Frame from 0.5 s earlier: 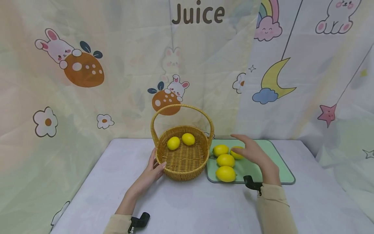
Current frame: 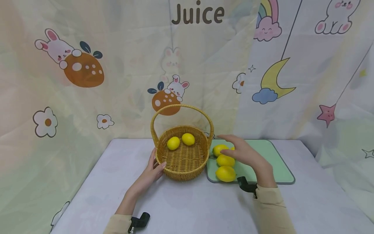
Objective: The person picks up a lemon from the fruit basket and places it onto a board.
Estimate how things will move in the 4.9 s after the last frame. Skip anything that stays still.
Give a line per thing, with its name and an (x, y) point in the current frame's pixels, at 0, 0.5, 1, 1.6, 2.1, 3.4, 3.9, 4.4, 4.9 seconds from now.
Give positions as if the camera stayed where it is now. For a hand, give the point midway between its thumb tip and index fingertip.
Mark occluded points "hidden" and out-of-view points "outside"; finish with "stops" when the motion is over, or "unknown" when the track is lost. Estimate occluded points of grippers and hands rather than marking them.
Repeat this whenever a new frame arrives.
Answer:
yellow lemon: (174, 143) (174, 143) (174, 143) (174, 143) (174, 143) (172, 143) (171, 147) (173, 156) (179, 160)
right hand: (221, 145) (209, 149) (198, 154) (188, 157) (183, 150) (173, 145) (171, 148) (173, 156) (176, 162)

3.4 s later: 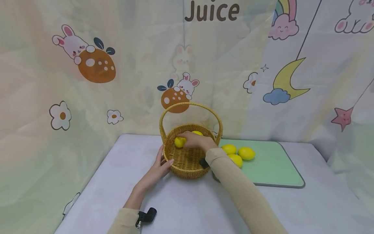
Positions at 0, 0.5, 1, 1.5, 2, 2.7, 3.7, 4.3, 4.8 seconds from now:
yellow lemon: (180, 141) (179, 145) (181, 154) (187, 158) (191, 157) (194, 163) (215, 161) (236, 155) (250, 160)
right hand: (181, 143) (179, 146) (180, 154) (184, 160) (189, 158) (195, 164) (215, 163) (237, 156) (251, 161)

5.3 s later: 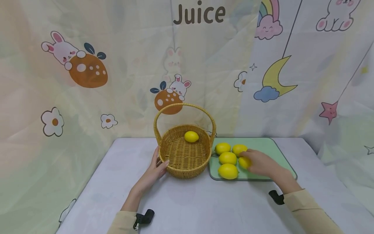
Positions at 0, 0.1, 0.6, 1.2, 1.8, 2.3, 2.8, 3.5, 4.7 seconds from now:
right hand: (247, 161) (247, 161) (247, 161) (245, 161) (238, 158) (224, 158) (210, 153) (195, 144) (189, 137)

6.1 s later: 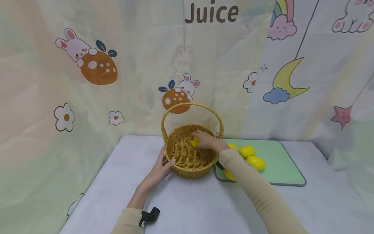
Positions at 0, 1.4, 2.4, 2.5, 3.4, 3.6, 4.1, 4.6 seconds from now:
yellow lemon: (195, 142) (196, 148) (215, 154) (217, 155) (248, 160) (253, 165) (254, 173) (254, 175)
right hand: (195, 142) (195, 151) (213, 155) (217, 156) (248, 161) (251, 166) (254, 173) (254, 176)

